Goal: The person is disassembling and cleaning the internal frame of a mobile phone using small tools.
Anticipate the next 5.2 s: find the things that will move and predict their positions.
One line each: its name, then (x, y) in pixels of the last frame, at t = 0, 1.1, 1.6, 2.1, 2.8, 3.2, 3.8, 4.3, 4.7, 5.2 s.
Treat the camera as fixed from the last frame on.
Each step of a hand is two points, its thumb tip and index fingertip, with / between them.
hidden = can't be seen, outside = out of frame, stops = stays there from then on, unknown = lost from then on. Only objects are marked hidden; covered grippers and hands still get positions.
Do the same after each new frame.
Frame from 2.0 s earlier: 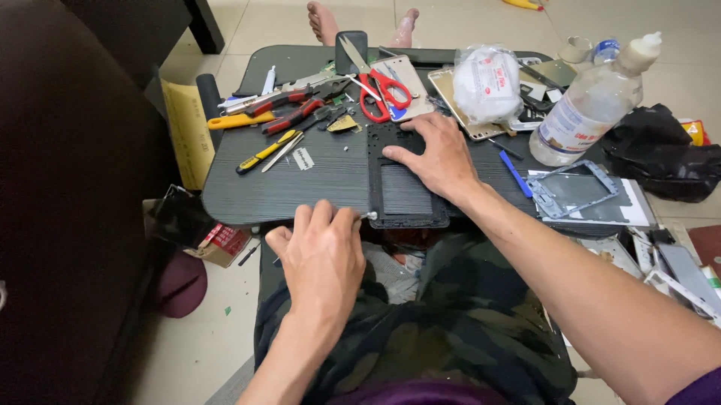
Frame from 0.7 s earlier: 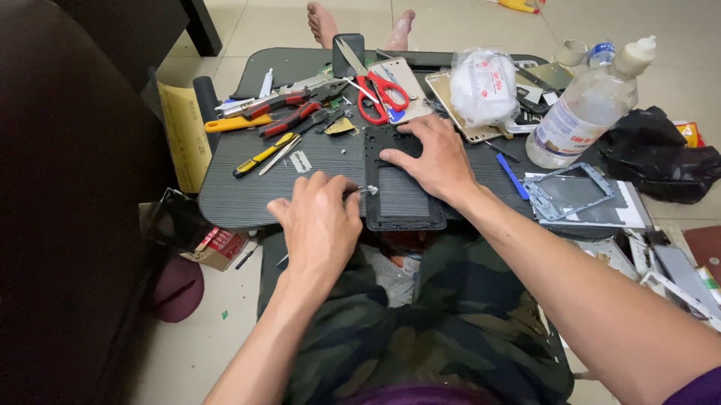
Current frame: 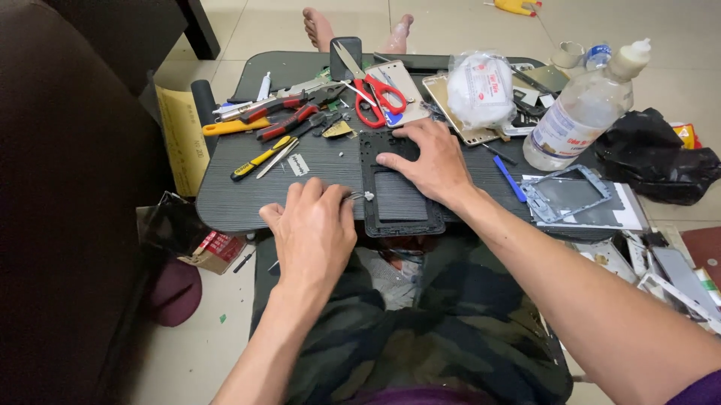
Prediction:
left hand: (350, 202)/(346, 197) (353, 203)/(351, 204) (351, 197)/(351, 198) (354, 195)/(351, 194) (352, 195)/(350, 189) (354, 191)/(352, 190) (353, 181)/(354, 186) (347, 187)/(346, 182) stops
right hand: (378, 158)/(394, 137) (378, 158)/(394, 137) (378, 158)/(395, 135) (378, 159)/(394, 137) (379, 158)/(394, 137) (378, 157)/(394, 137) (368, 177)/(391, 136) (368, 179)/(391, 136) (367, 178)/(391, 136) (372, 168)/(391, 138)

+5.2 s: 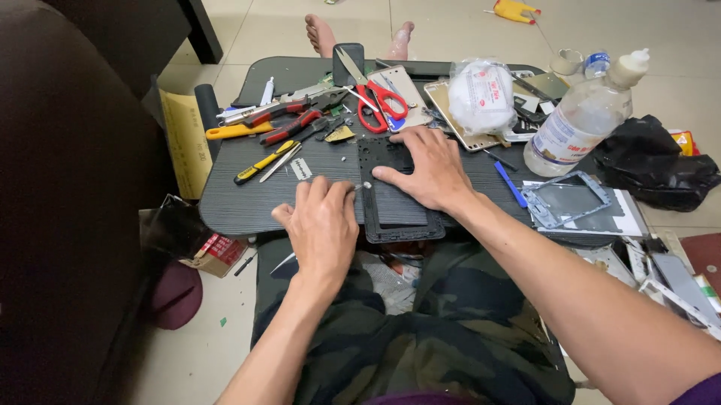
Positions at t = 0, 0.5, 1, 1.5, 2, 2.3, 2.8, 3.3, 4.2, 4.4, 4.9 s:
left hand: (350, 188)/(350, 188) (357, 200)/(351, 204) (352, 189)/(353, 188) (351, 181)/(352, 180) (351, 180)/(352, 182) (352, 177)/(353, 181) (353, 171)/(353, 170) (347, 178)/(347, 179) (350, 178)/(352, 178) (351, 180)/(352, 180) (351, 184)/(351, 186)

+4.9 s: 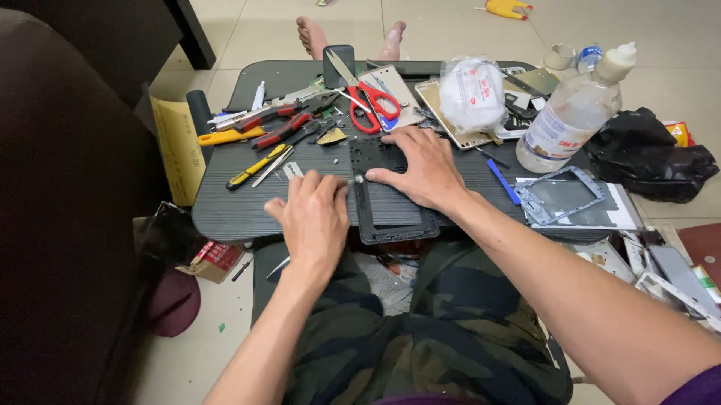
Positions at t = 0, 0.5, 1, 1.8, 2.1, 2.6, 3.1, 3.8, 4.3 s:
metal tweezers with cotton wad: (313, 220) (313, 221) (313, 221) (314, 233) (314, 230) (310, 226) (312, 232) (315, 235) (318, 236)
left hand: (343, 186)/(344, 188) (341, 187)/(342, 188) (340, 190)/(341, 191) (347, 211)/(346, 212) (345, 203)/(348, 204) (338, 211)/(337, 205) (346, 214)/(346, 207) (350, 212)/(352, 208) (354, 219)/(357, 215)

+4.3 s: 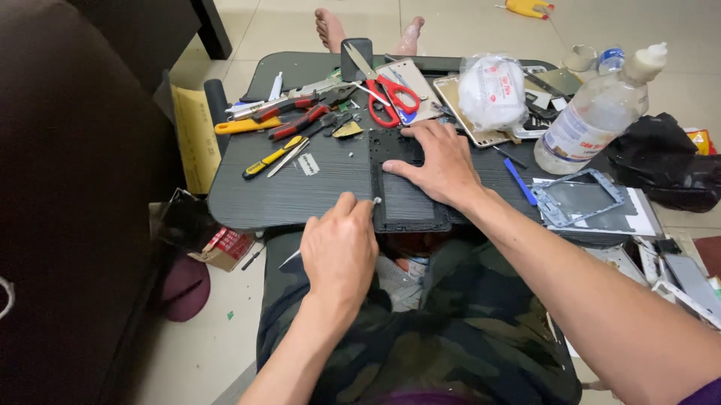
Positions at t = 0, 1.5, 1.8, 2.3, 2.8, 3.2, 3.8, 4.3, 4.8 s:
metal tweezers with cotton wad: (329, 231) (326, 229) (325, 222) (321, 213) (322, 222) (322, 229) (322, 238) (321, 230) (322, 220)
left hand: (365, 215)/(369, 210) (362, 214)/(364, 210) (360, 195)/(358, 195) (349, 183)/(349, 181) (353, 198)/(353, 195) (354, 212)/(357, 209) (360, 233)/(362, 228) (356, 214)/(355, 209) (358, 193)/(357, 190)

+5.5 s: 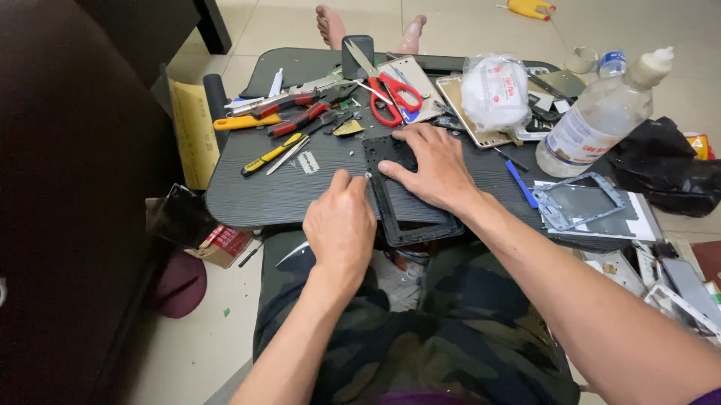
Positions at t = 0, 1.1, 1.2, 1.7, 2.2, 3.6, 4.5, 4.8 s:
metal tweezers with cotton wad: (322, 219) (324, 212) (323, 213) (326, 208) (326, 200) (321, 214) stops
left hand: (358, 190)/(362, 186) (355, 172)/(356, 170) (361, 176)/(360, 173) (364, 180)/(364, 175) (358, 179)/(358, 170) (355, 177)/(355, 176) (357, 180)/(358, 179) (358, 182)/(359, 181)
right hand: (382, 165)/(395, 136) (382, 163)/(395, 135) (384, 165)/(398, 135) (376, 177)/(373, 160) (380, 168)/(378, 166) (384, 164)/(381, 141) stops

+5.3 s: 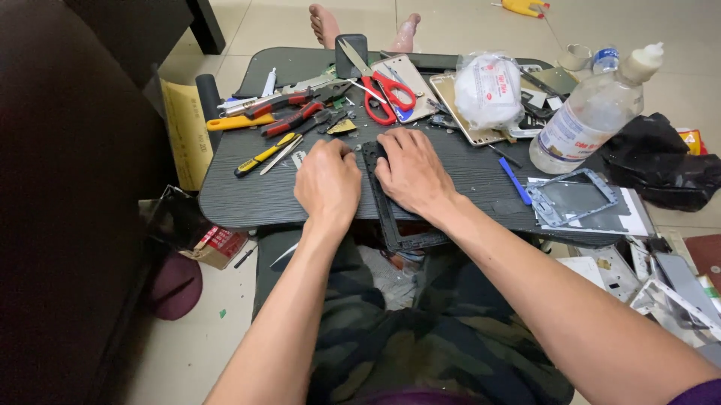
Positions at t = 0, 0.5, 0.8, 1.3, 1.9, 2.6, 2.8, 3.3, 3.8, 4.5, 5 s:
black plastic phone frame: (407, 194) (408, 194) (414, 199) (432, 210) (433, 211) (431, 211) (430, 211) (418, 213) (415, 205) (422, 182) (425, 182)
metal tweezers with cotton wad: (318, 205) (319, 207) (316, 211) (315, 223) (318, 210) (317, 212) (314, 217) (309, 228) (307, 230) (317, 226) (324, 227)
left hand: (348, 157)/(348, 157) (351, 162)/(351, 160) (344, 177)/(343, 176) (345, 201)/(345, 199) (350, 194)/(351, 191) (347, 197)/(348, 194) (345, 204)/(348, 199) (337, 211)/(337, 208) (336, 213)/(337, 208) (355, 205)/(356, 203) (361, 205)/(362, 204)
right hand: (381, 159)/(379, 137) (381, 160)/(380, 138) (376, 179)/(382, 144) (374, 198)/(393, 155) (374, 204)/(389, 156) (373, 208)/(384, 158) (373, 211)/(382, 161) (361, 238)/(359, 154) (369, 243)/(360, 163) (389, 171)/(388, 150) (389, 174)/(391, 152)

